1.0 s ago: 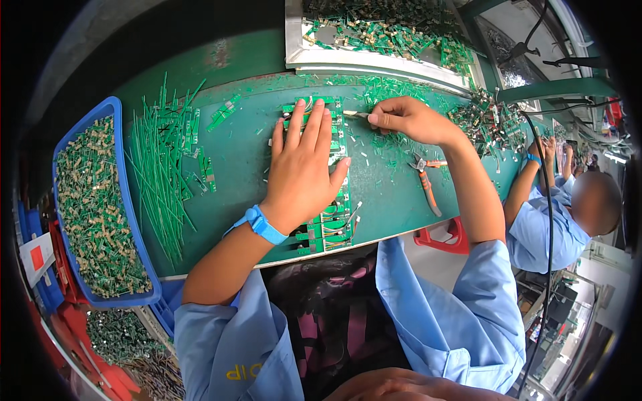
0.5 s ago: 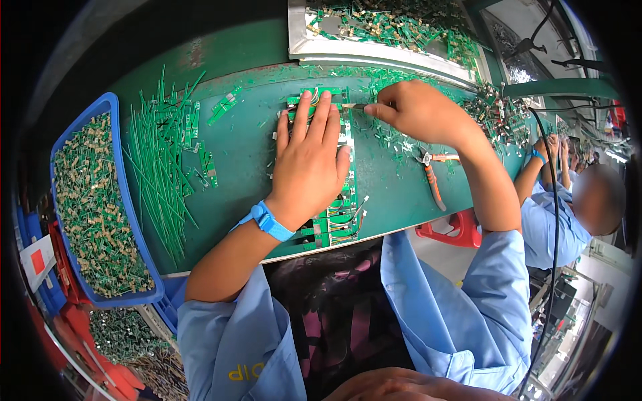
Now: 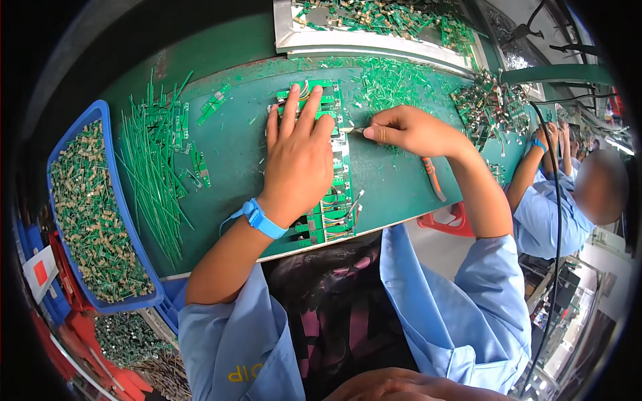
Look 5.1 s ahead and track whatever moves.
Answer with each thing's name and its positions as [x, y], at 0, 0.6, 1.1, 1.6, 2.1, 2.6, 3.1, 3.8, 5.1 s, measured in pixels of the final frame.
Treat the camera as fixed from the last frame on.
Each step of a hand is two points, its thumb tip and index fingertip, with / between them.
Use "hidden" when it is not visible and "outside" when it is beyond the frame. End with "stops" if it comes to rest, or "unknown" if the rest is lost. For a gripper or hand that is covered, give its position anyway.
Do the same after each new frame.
red-handled cutting pliers: [362, 130] [371, 164] [364, 162] [375, 184] [389, 159] [380, 190] [379, 200] [393, 184] [368, 219]
wire harness with white connectors: [351, 211] [351, 211] [351, 211] [351, 211] [351, 211] [353, 211] [339, 213] [317, 207] [328, 201]
left hand: [323, 143]/[325, 131] [320, 139]/[325, 123] [323, 138]/[325, 128] [335, 197]/[344, 163] [328, 212]/[339, 172] [346, 228]/[342, 173] [344, 225]/[341, 171] [334, 204]/[331, 197] [335, 193]/[328, 199]
right hand: [368, 136]/[384, 150] [378, 167]/[391, 177] [374, 165]/[396, 173] [381, 190]/[393, 197] [398, 170]/[412, 171] [366, 215]/[363, 203] [364, 228]/[362, 205] [396, 198]/[392, 190] [377, 224]/[387, 228]

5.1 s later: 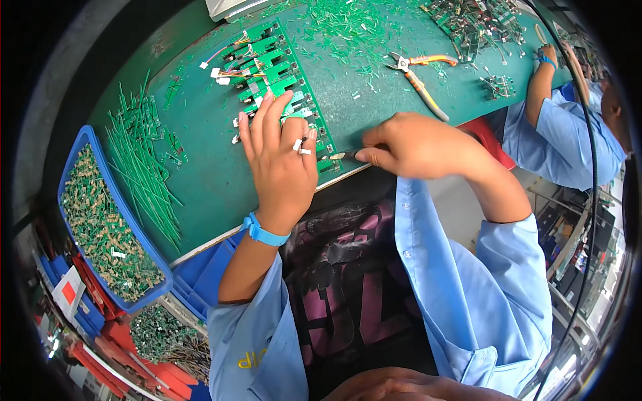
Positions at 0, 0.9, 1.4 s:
red-handled cutting pliers: [354, 154] [384, 87] [384, 87]
wire harness with white connectors: [305, 143] [293, 150] [296, 150]
left hand: [311, 134]/[303, 142] [308, 139]/[296, 97] [306, 140]/[294, 100]
right hand: [366, 158]/[382, 162] [324, 130]/[338, 134] [334, 121]/[346, 129]

